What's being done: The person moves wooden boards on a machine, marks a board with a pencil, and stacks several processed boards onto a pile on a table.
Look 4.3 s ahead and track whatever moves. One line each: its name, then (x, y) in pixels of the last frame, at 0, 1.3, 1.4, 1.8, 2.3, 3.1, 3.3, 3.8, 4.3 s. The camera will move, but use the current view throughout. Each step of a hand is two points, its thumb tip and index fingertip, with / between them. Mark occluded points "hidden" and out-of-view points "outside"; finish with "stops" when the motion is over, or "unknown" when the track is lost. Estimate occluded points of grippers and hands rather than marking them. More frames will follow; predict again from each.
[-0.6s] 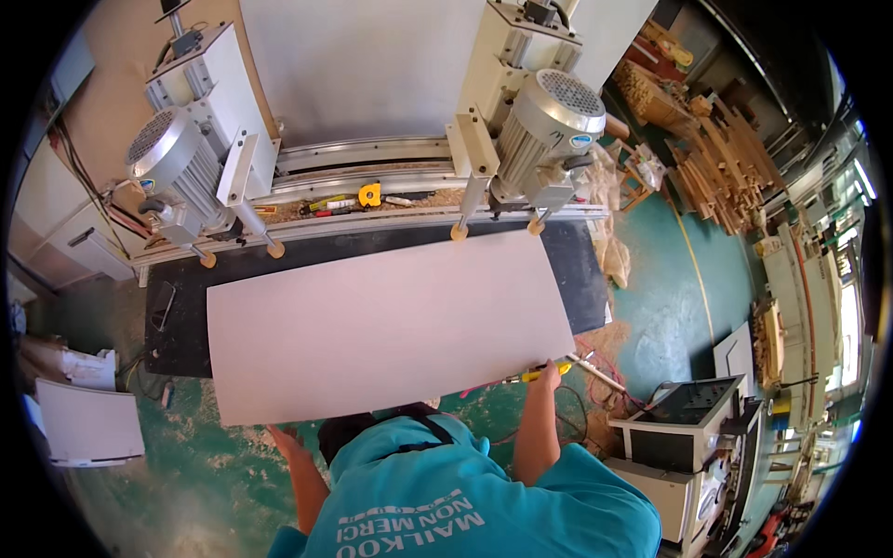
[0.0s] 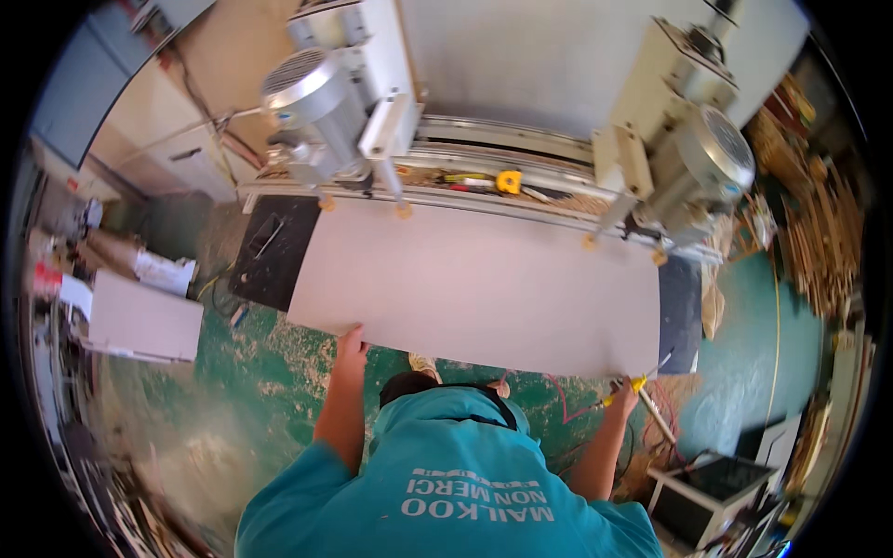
large white wooden board: (477, 290) (486, 304) (486, 304) (486, 304) (486, 304) (461, 299) (449, 299) (455, 294) (485, 286)
yellow air blow gun with pink hose: (628, 388) (602, 453) (589, 468) (547, 333) (529, 327) (498, 316) stops
yellow tape measure: (509, 181) (491, 185) (492, 183) (489, 197) (437, 293) hidden hidden hidden (505, 184)
left hand: (356, 322)/(357, 322) (496, 186)/(485, 171) (498, 187)/(487, 172) (498, 196)/(490, 179) (425, 282)/(424, 284) (300, 288)/(302, 288) (297, 292)/(299, 292) (297, 297)/(299, 298) (320, 299)/(317, 294)
right hand: (624, 374)/(624, 374) (598, 450)/(609, 446) (587, 462)/(598, 458) (560, 340)/(564, 315) (421, 300)/(418, 265) (511, 231)/(519, 230) (515, 233)/(522, 232) (516, 225)/(523, 210) (511, 317)/(511, 277)

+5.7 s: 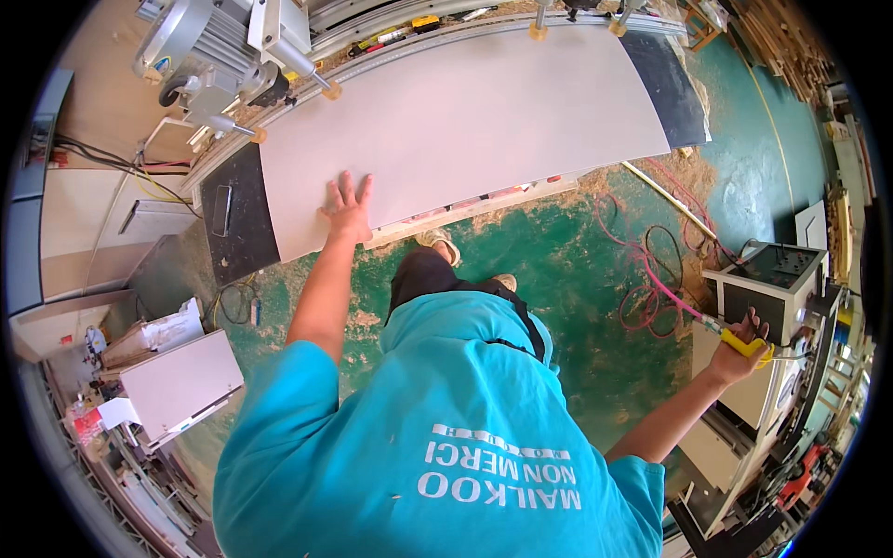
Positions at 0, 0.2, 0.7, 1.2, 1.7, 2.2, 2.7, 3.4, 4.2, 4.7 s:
large white wooden board: (458, 128) (458, 128) (458, 128) (458, 128) (458, 128) (458, 128) (458, 128) (448, 126) (456, 169) (466, 144)
yellow air blow gun with pink hose: (754, 349) (745, 344) (707, 286) (567, 321) (651, 385) (643, 388) (709, 322) (493, 283) (648, 297) (623, 340)
right hand: (766, 347)/(764, 321) (758, 341)/(754, 316) (692, 280)/(698, 283) (547, 336)/(553, 314) (630, 380)/(640, 368) (620, 381)/(632, 373) (697, 310)/(709, 316) (484, 293)/(499, 284) (626, 288)/(621, 297) (620, 345)/(618, 338)

